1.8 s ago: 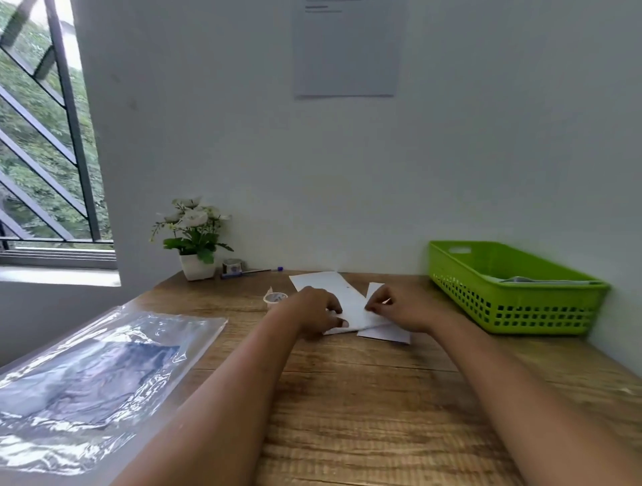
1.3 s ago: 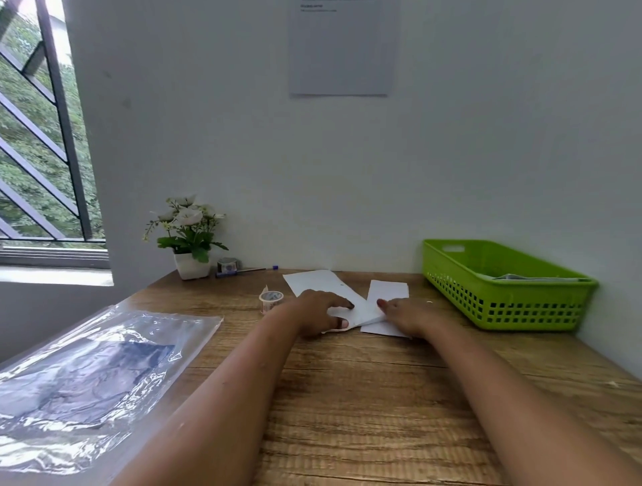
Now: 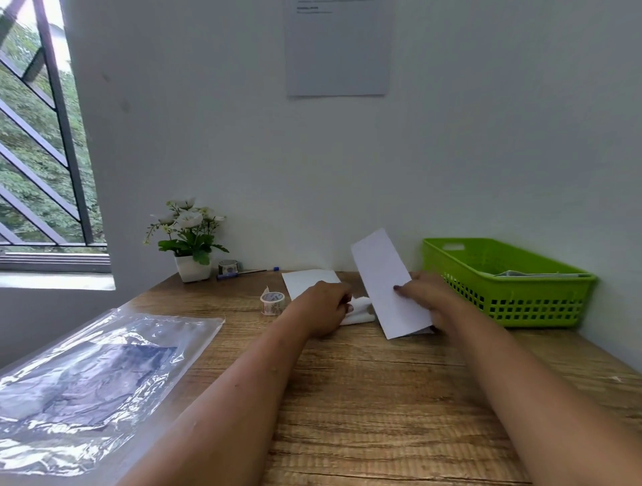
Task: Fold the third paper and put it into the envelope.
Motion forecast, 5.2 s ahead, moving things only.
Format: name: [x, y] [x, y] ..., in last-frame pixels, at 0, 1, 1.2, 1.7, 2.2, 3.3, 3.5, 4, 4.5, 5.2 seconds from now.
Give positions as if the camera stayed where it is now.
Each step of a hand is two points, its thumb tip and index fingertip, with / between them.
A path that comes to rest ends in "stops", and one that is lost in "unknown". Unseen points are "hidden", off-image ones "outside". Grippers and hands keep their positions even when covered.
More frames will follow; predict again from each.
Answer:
folded white paper: [391, 285] [419, 306] [413, 314] [415, 313] [386, 319] [357, 331] [353, 321] hidden hidden hidden
white envelope: [323, 295] [327, 296] [324, 295] [329, 297] [330, 297] [345, 295] [347, 295] [343, 293] [342, 294] [342, 286]
left hand: [349, 303]/[346, 302] [343, 313]/[345, 297] [339, 308]/[346, 301] [334, 309]/[353, 309] [350, 310]/[366, 302] [355, 313]/[369, 305] [348, 307]/[364, 303] [314, 307]/[340, 296] [326, 300]/[343, 295] [339, 289]/[344, 273]
right hand: [397, 287]/[397, 282] [426, 309]/[402, 306] [424, 315]/[401, 319] [426, 313]/[402, 314] [396, 322]/[377, 321] [368, 343]/[373, 325] [356, 319]/[360, 313] [372, 292]/[372, 299] [353, 319]/[357, 315] [350, 303]/[348, 303]

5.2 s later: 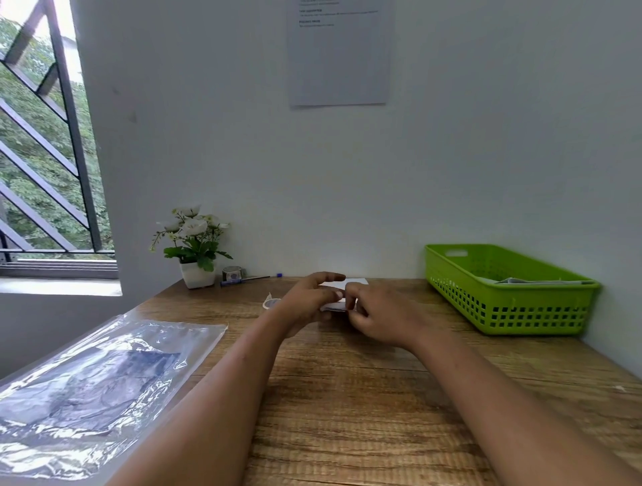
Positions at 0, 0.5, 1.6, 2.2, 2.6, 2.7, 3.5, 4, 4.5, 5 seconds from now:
left hand: [340, 297]/[346, 280] [343, 314]/[351, 294] [340, 317]/[342, 309] [335, 326]/[335, 319] [336, 309]/[337, 305] [336, 303]/[335, 299] [336, 299]/[335, 298] [344, 299]/[343, 299] [334, 321]/[340, 318] [345, 329]/[343, 330]
right hand: [351, 310]/[349, 311] [346, 317]/[342, 318] [352, 305]/[349, 302] [360, 329]/[340, 326] [355, 343]/[327, 310] [360, 349]/[327, 303] [372, 351]/[333, 308] [372, 339]/[344, 312] [352, 336]/[350, 329] [358, 327]/[356, 326]

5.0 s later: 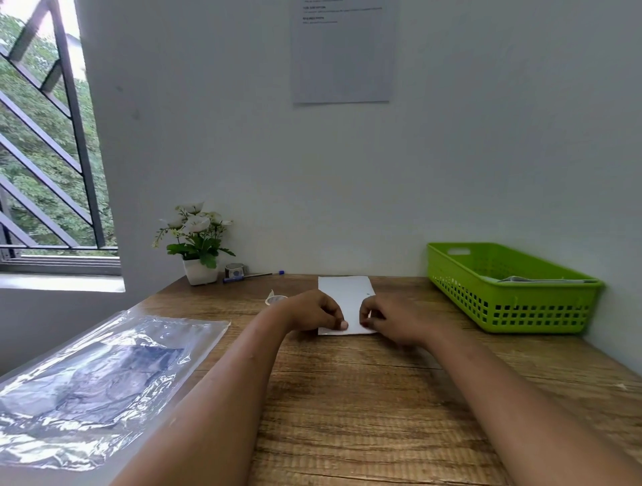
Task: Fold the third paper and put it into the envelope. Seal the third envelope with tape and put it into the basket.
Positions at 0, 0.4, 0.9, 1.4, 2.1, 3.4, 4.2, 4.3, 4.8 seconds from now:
white envelope: [346, 303] [338, 299] [366, 285] [364, 276] [387, 284] [375, 321] [372, 324] [373, 323] [390, 325]
small patterned tape roll: [277, 302] [277, 302] [277, 302] [277, 302] [277, 302] [277, 302] [277, 302] [281, 305] [305, 287]
left hand: [347, 326]/[346, 326] [339, 311]/[339, 318] [360, 275]/[366, 274] [347, 265]/[337, 274] [379, 275]/[375, 274] [316, 311]/[298, 303] [265, 293]/[276, 289] [267, 303]/[278, 300] [307, 308]/[306, 296]
right hand: [361, 323]/[358, 323] [353, 318]/[346, 313] [372, 278]/[372, 278] [371, 267]/[392, 275] [376, 271]/[416, 281] [394, 328]/[407, 310] [341, 321]/[332, 313] [345, 324]/[336, 316] [351, 295]/[344, 286]

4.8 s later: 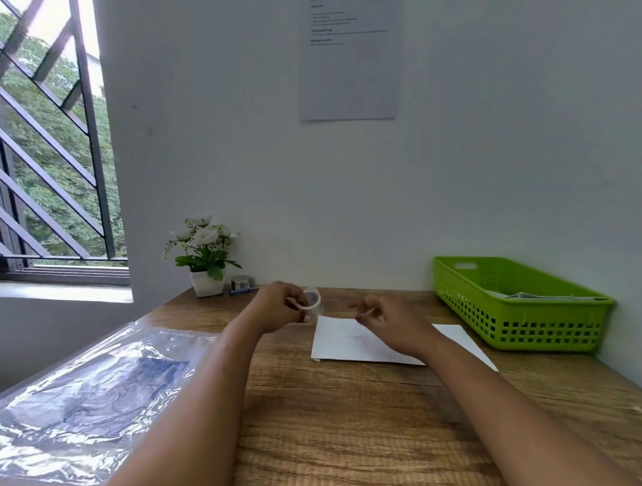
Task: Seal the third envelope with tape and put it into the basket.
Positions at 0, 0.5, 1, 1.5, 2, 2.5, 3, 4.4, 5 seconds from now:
white envelope: [395, 342] [392, 342] [392, 342] [392, 342] [396, 343] [377, 350] [361, 348] stops
small patterned tape roll: [310, 303] [363, 312] [296, 302] [284, 310] stops
small piece of patterned tape: hidden hidden [384, 290] [387, 291] [441, 312] [435, 331] [431, 335] stops
left hand: [312, 322]/[311, 311] [354, 325]/[357, 315] [293, 307]/[294, 305] [278, 310]/[277, 293] [372, 336]/[362, 317] [361, 349]/[374, 312] [417, 344]/[419, 316] [411, 342]/[418, 326] [411, 341]/[418, 325]
right hand: [357, 310]/[349, 301] [375, 291]/[371, 296] [388, 291]/[387, 284] [392, 290]/[391, 284] [449, 304]/[435, 305] [443, 325]/[430, 324] [434, 331]/[429, 328] [446, 332]/[422, 327] [456, 333]/[428, 327]

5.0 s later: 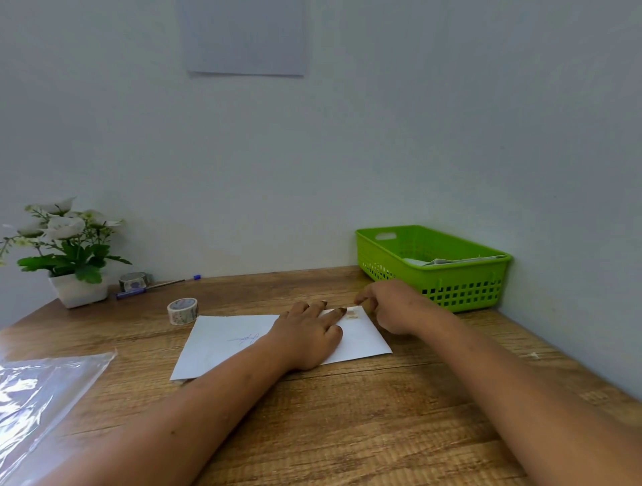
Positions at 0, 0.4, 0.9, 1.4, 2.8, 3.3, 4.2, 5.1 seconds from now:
white envelope: [280, 341] [280, 341] [280, 341] [280, 341] [280, 341] [281, 339] [347, 252] [428, 241]
small piece of patterned tape: [351, 315] [351, 315] [351, 315] [351, 315] [351, 315] [349, 314] [391, 181] [382, 241]
left hand: [336, 323]/[343, 304] [336, 322]/[342, 303] [337, 322]/[341, 304] [336, 322]/[337, 302] [340, 321]/[346, 312] [228, 331]/[202, 319] [285, 286]/[286, 256] [427, 248]/[433, 249]
right hand: [380, 307]/[353, 305] [382, 309]/[354, 310] [386, 307]/[353, 315] [380, 320]/[339, 315] [380, 313]/[358, 320] [372, 318]/[359, 305] [362, 261]/[393, 238] [429, 242]/[448, 250]

